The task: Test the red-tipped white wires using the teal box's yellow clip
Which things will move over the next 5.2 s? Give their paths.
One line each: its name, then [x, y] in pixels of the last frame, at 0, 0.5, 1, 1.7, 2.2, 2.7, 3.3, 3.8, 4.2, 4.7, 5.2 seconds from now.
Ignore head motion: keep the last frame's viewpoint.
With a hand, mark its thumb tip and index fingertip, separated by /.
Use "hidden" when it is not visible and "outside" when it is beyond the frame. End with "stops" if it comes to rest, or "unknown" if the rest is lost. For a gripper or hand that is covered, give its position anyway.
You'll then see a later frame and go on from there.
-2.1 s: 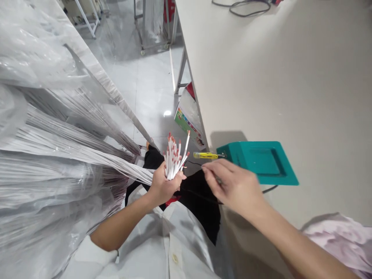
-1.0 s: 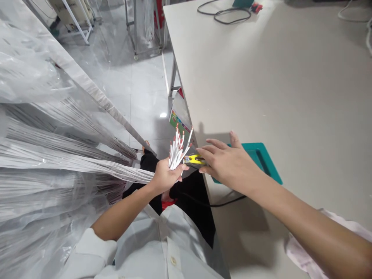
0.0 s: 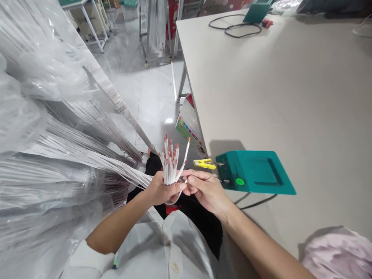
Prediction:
bundle of red-tipped white wires: [170, 171] [173, 171] [158, 163] [165, 171] [172, 176] [158, 167] [162, 170] [160, 169] [166, 174] [163, 170] [165, 171]
left hand: [187, 184]/[190, 172] [186, 179]/[185, 186] [173, 165]/[176, 167] [178, 176]/[180, 179] [181, 185]/[177, 191] [174, 178]/[174, 182] [179, 179]/[179, 186] [177, 178]/[178, 186] [184, 183]/[182, 186] [179, 180]/[179, 187] [180, 181]/[178, 188]
right hand: [187, 176]/[184, 180] [189, 174]/[184, 172] [184, 179]/[184, 189] [185, 184]/[180, 186] [188, 182]/[182, 186] [178, 176]/[175, 177] [183, 175]/[179, 178] [187, 172]/[183, 171] [184, 176]/[182, 181] [183, 175]/[181, 181] [182, 181]/[177, 175]

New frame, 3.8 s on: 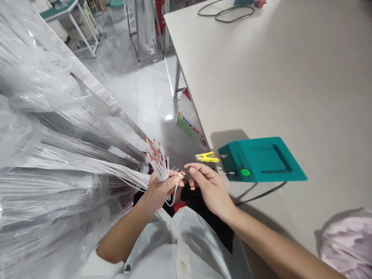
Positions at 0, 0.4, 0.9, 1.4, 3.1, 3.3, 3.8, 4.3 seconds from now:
bundle of red-tipped white wires: [161, 169] [168, 173] [164, 169] [166, 170] hidden [175, 160] [182, 153] [186, 156]
left hand: [179, 177]/[181, 184] [187, 181]/[185, 184] [181, 178]/[182, 185] [183, 179]/[182, 186] unknown
right hand: [189, 169]/[185, 169] [186, 173]/[185, 179] [184, 172]/[184, 179] [184, 178]/[179, 174] [206, 171]/[204, 170] [214, 158]/[209, 151] [215, 156]/[219, 158] [215, 156]/[217, 155]

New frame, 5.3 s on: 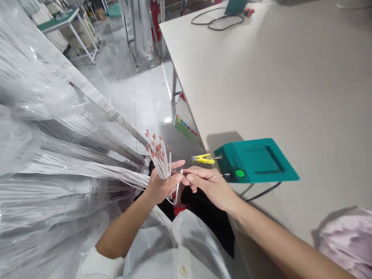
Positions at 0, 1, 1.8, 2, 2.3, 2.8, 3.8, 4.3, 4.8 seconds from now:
bundle of red-tipped white wires: [162, 166] [171, 170] [148, 162] [166, 169] [163, 169] [168, 171] [163, 173] [154, 169] [158, 171]
left hand: [182, 175]/[183, 162] [185, 176]/[185, 184] [165, 161]/[168, 160] [179, 172]/[181, 171] [178, 173]/[180, 171] [182, 175]/[185, 176] [180, 183]/[180, 187] [173, 178]/[173, 180] [176, 176]/[178, 181]
right hand: [187, 175]/[181, 177] [186, 173]/[180, 169] [188, 174]/[188, 181] [182, 178]/[182, 187] [187, 173]/[182, 172] [187, 172]/[186, 177] [185, 183]/[182, 187] [176, 175]/[172, 177] [183, 176]/[178, 177]

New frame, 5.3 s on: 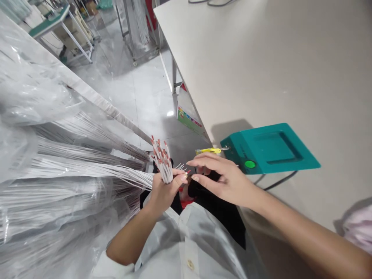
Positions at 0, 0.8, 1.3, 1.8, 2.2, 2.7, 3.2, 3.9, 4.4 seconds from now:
left hand: [184, 175]/[186, 179] [184, 176]/[186, 184] [184, 175]/[179, 177] [187, 177]/[186, 180] [185, 177]/[185, 187] [185, 176]/[186, 182] [181, 173]/[182, 174] [184, 176]/[187, 179] [180, 172]/[181, 174]
right hand: [197, 173]/[190, 167] [196, 174]/[195, 180] [187, 174]/[186, 182] [192, 173]/[190, 179] [188, 171]/[190, 179] [192, 172]/[189, 177] [196, 173]/[194, 178] [190, 170]/[190, 178] [198, 167]/[193, 172]

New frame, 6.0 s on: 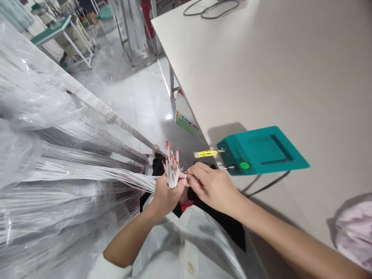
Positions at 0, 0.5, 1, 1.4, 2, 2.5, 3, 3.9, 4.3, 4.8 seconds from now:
bundle of red-tipped white wires: [172, 175] [168, 178] [179, 180] [175, 161] [179, 155] [182, 156] [174, 158] [166, 173] [170, 168] [179, 171]
left hand: [185, 180]/[185, 180] [185, 181]/[187, 178] [192, 184]/[195, 175] [191, 165]/[189, 156] [196, 158]/[191, 149] [198, 158]/[192, 148] [189, 159]/[186, 150] [185, 181]/[189, 166] [186, 172]/[188, 177] [195, 181]/[193, 188]
right hand: [191, 175]/[188, 178] [192, 173]/[192, 178] [198, 178]/[201, 186] [214, 154]/[213, 155] [214, 151]/[215, 153] [213, 154]/[213, 148] [205, 158]/[202, 142] [185, 172]/[186, 179] [191, 167]/[186, 165] [183, 171]/[183, 177]

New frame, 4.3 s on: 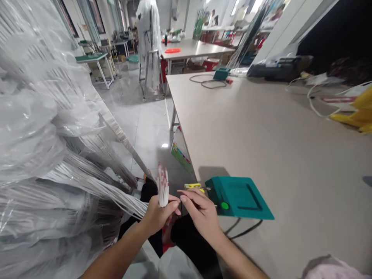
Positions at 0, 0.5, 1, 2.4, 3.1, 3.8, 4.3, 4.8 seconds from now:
bundle of red-tipped white wires: [163, 195] [171, 200] [141, 188] [159, 195] [157, 195] [161, 196] [159, 196] [164, 199]
left hand: [177, 202]/[177, 208] [183, 212]/[179, 220] [159, 189]/[162, 189] [175, 204]/[174, 212] [173, 203]/[173, 204] [177, 204]/[177, 207] [174, 203]/[174, 207] [177, 211]/[178, 215]
right hand: [182, 198]/[177, 195] [174, 200]/[173, 206] [175, 202]/[174, 208] [180, 199]/[178, 205] [178, 205]/[175, 201] [181, 200]/[178, 207] [181, 202]/[177, 203] [181, 210]/[174, 214]

